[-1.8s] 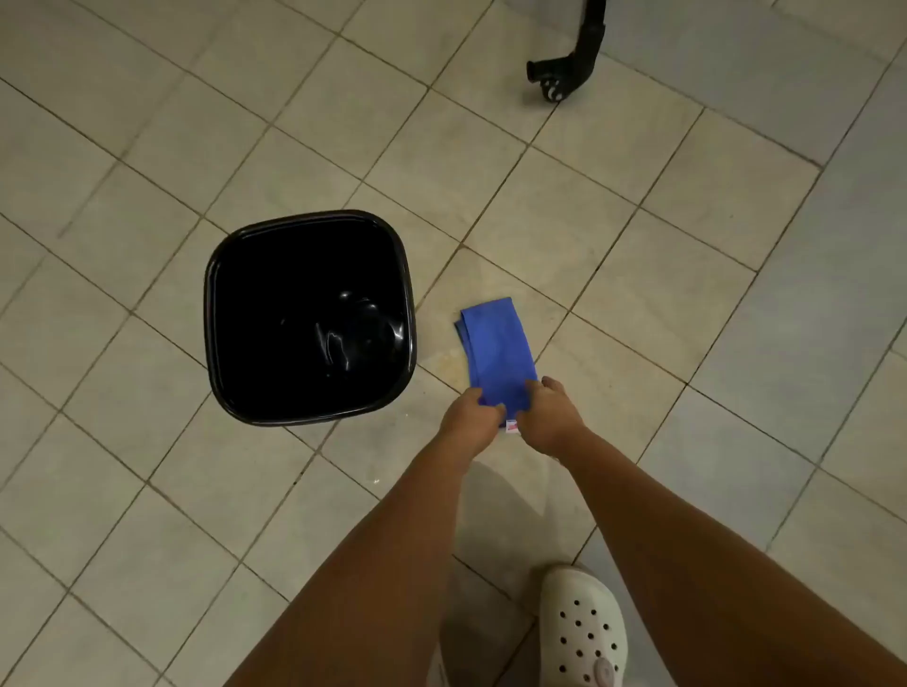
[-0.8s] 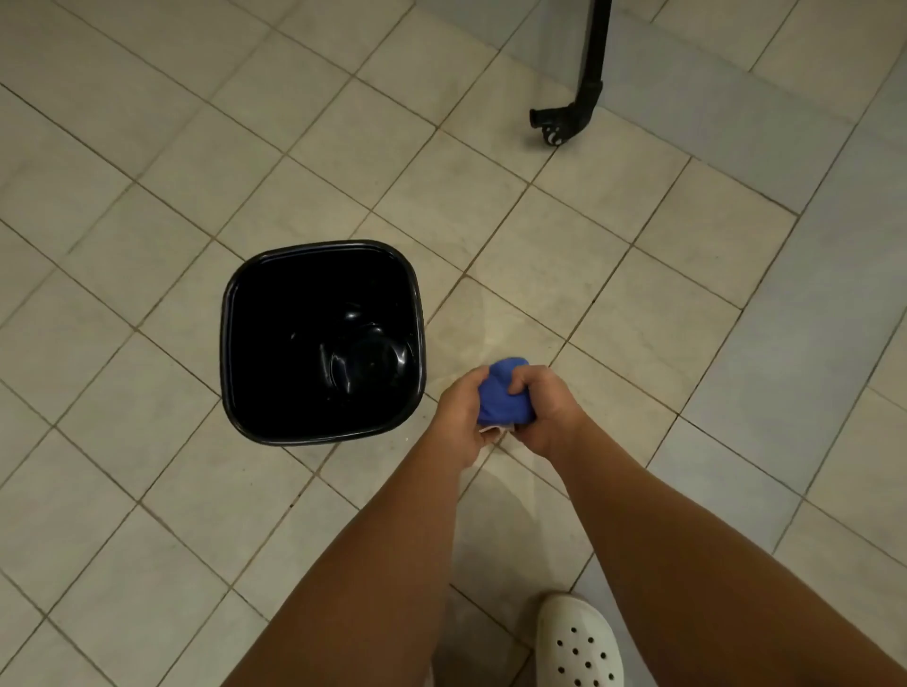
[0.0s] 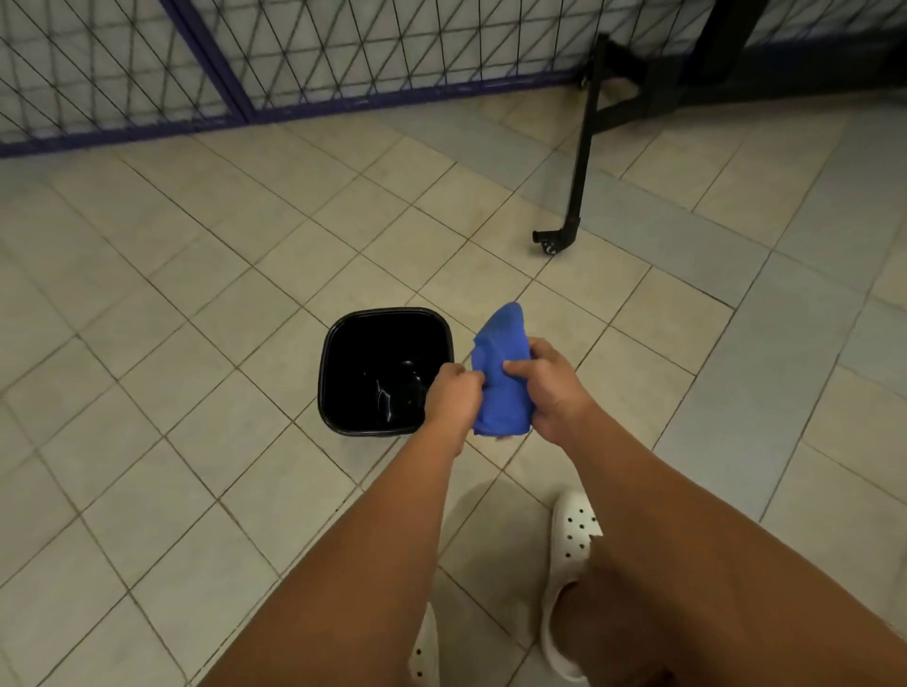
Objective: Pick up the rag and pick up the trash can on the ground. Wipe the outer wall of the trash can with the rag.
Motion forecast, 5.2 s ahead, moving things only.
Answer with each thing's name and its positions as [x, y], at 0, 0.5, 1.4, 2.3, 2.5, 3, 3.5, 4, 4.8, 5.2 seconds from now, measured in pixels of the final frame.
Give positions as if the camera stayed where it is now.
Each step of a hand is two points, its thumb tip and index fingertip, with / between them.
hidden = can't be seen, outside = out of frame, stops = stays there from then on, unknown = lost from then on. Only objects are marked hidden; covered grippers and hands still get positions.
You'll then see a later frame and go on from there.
blue rag: [502, 373] [503, 359] [487, 347] [494, 360] [486, 364] [478, 353] [511, 344] [531, 351] [526, 350] [501, 304]
black plastic trash can: [384, 371] [384, 371] [384, 371] [372, 373] [357, 375] [400, 379] [416, 384] [421, 365] [417, 353] [416, 351]
left hand: [478, 383]/[482, 379] [490, 310]/[511, 337] [450, 346]/[441, 337] [443, 363]/[423, 358] [422, 357]/[405, 349] [381, 347]/[383, 345] [344, 334]/[371, 362] [336, 315]/[358, 325] [314, 295]/[349, 308] [312, 291]/[347, 308]
right hand: [506, 369]/[503, 350] [497, 325]/[497, 331] [492, 342]/[489, 326] [504, 350]/[497, 330] [496, 355]/[487, 334] [493, 360]/[477, 325] [524, 310]/[512, 309] [540, 321]/[530, 307] [521, 333]/[514, 295] [521, 322]/[500, 286]

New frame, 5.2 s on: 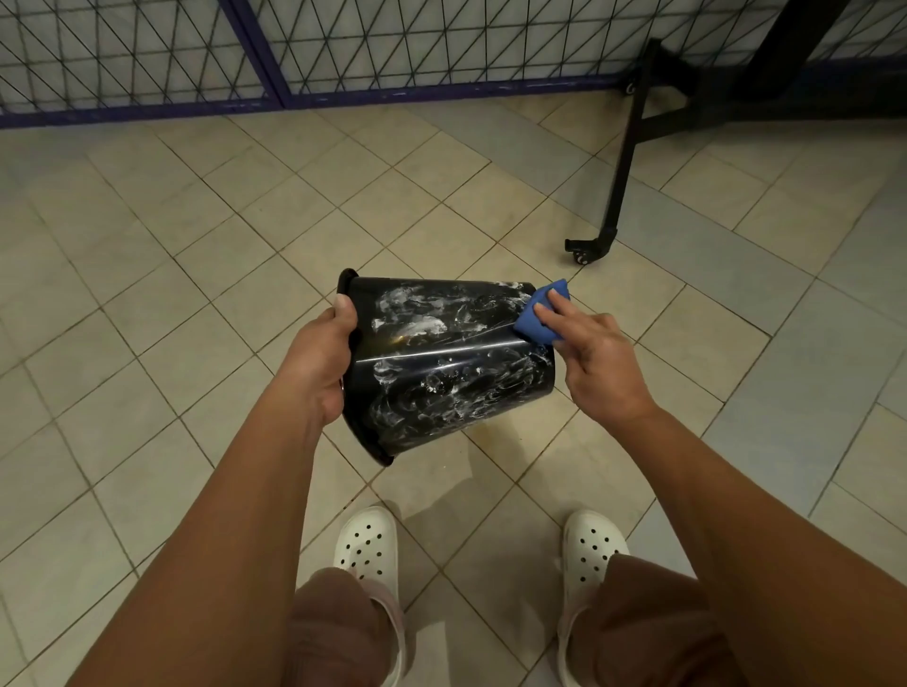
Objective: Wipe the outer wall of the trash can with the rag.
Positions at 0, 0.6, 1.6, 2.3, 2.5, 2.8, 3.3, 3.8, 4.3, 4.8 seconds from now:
blue rag: [540, 320] [538, 316] [523, 314] [530, 317] [530, 310] [537, 318] [514, 345] [494, 381] [487, 404] [476, 420]
black plastic trash can: [445, 360] [442, 348] [440, 345] [444, 345] [450, 345] [458, 342] [444, 371] [427, 399] [426, 413] [434, 418]
left hand: [346, 292]/[379, 311] [345, 285]/[376, 299] [355, 278]/[383, 290] [366, 275]/[391, 301] [374, 278]/[399, 306] [371, 275]/[407, 313] [372, 309]/[398, 335] [366, 337]/[390, 360] [375, 362]/[395, 378] [385, 369]/[401, 385]
right hand: [559, 341]/[540, 302] [555, 343]/[547, 300] [540, 346]/[524, 302] [539, 344]/[530, 308] [537, 326]/[528, 293] [549, 337]/[538, 300] [534, 380]/[518, 341] [508, 413]/[499, 375] [496, 428]/[489, 393] [492, 450]/[478, 415]

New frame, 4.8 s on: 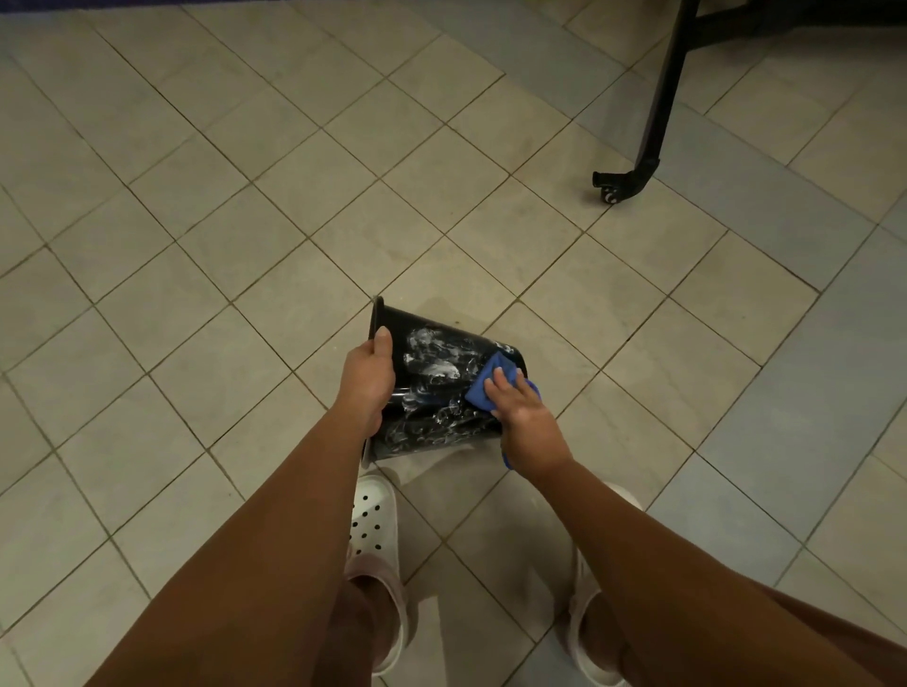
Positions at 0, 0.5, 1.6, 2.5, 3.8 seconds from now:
blue rag: [489, 387] [476, 391] [470, 395] [483, 399] [482, 405]
right hand: [507, 422]/[492, 382] [483, 418]/[478, 375] [480, 429]/[470, 382] [466, 429]/[455, 387] [471, 439]/[445, 391]

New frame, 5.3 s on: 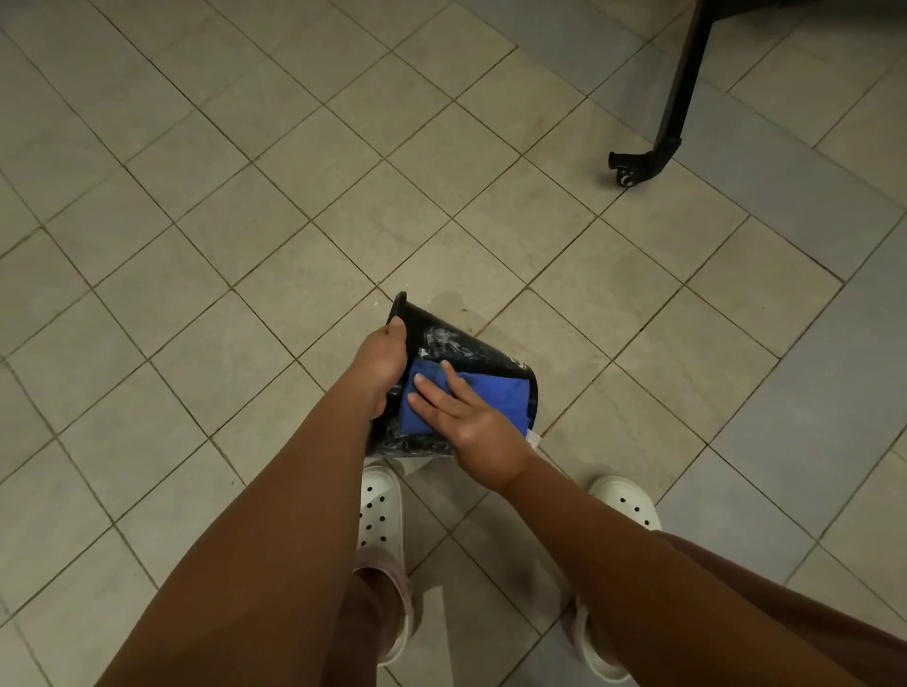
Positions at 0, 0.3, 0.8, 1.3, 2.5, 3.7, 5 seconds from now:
right hand: [454, 428]/[414, 387] [468, 432]/[442, 381] [453, 427]/[433, 371] [461, 434]/[437, 378] [465, 431]/[452, 379] [455, 420]/[442, 374] [445, 412]/[438, 361]

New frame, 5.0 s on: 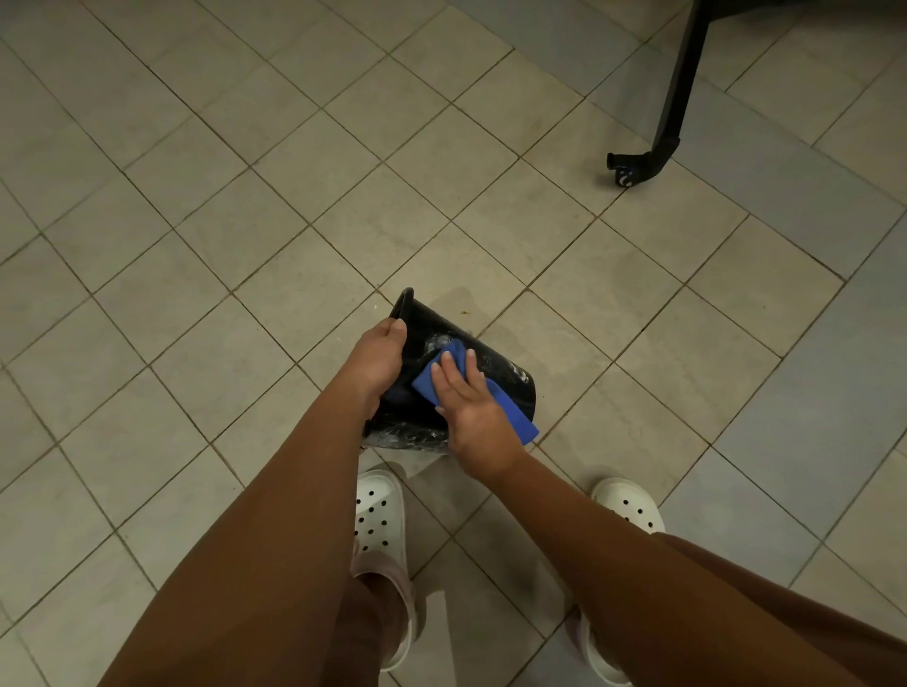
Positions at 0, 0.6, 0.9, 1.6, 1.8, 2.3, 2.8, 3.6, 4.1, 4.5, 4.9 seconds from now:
blue rag: [475, 390] [465, 377] [462, 369] [466, 387] [462, 384] [475, 384] [476, 384] [466, 376] [459, 377] stops
left hand: [398, 318]/[416, 333] [403, 321]/[421, 331] [398, 321]/[418, 335] [398, 328]/[418, 348] stops
right hand: [446, 416]/[438, 364] [450, 419]/[444, 369] [464, 406]/[442, 348] [459, 434]/[428, 381] [453, 421]/[428, 374] [462, 430]/[449, 371] [462, 429]/[453, 366] [453, 402]/[436, 345] [443, 401]/[427, 343] [443, 408]/[418, 356] [448, 395]/[430, 335]

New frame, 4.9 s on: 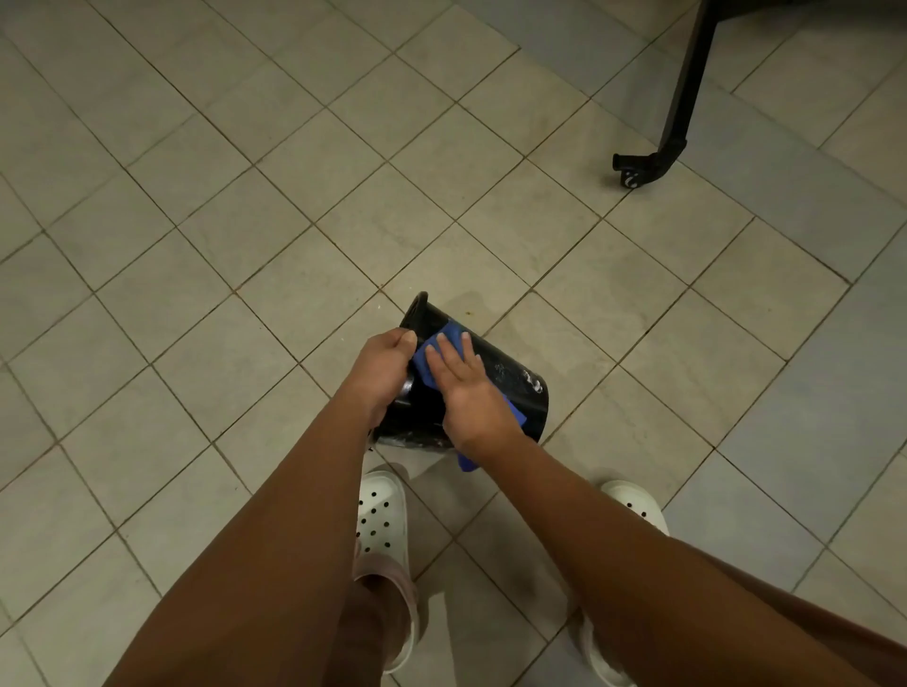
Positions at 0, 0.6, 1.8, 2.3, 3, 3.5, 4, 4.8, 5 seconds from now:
left hand: [409, 335]/[431, 349] [412, 339]/[431, 351] [409, 320]/[429, 329] [413, 320]/[434, 328] [410, 321]/[426, 335] [400, 297]/[433, 326] [402, 310]/[429, 328] stops
right hand: [453, 397]/[436, 336] [461, 396]/[459, 334] [461, 400]/[453, 339] [464, 388]/[461, 326] [440, 396]/[425, 336] [446, 397]/[422, 336] [450, 387]/[436, 326] [444, 387]/[426, 327] [453, 382]/[453, 321]

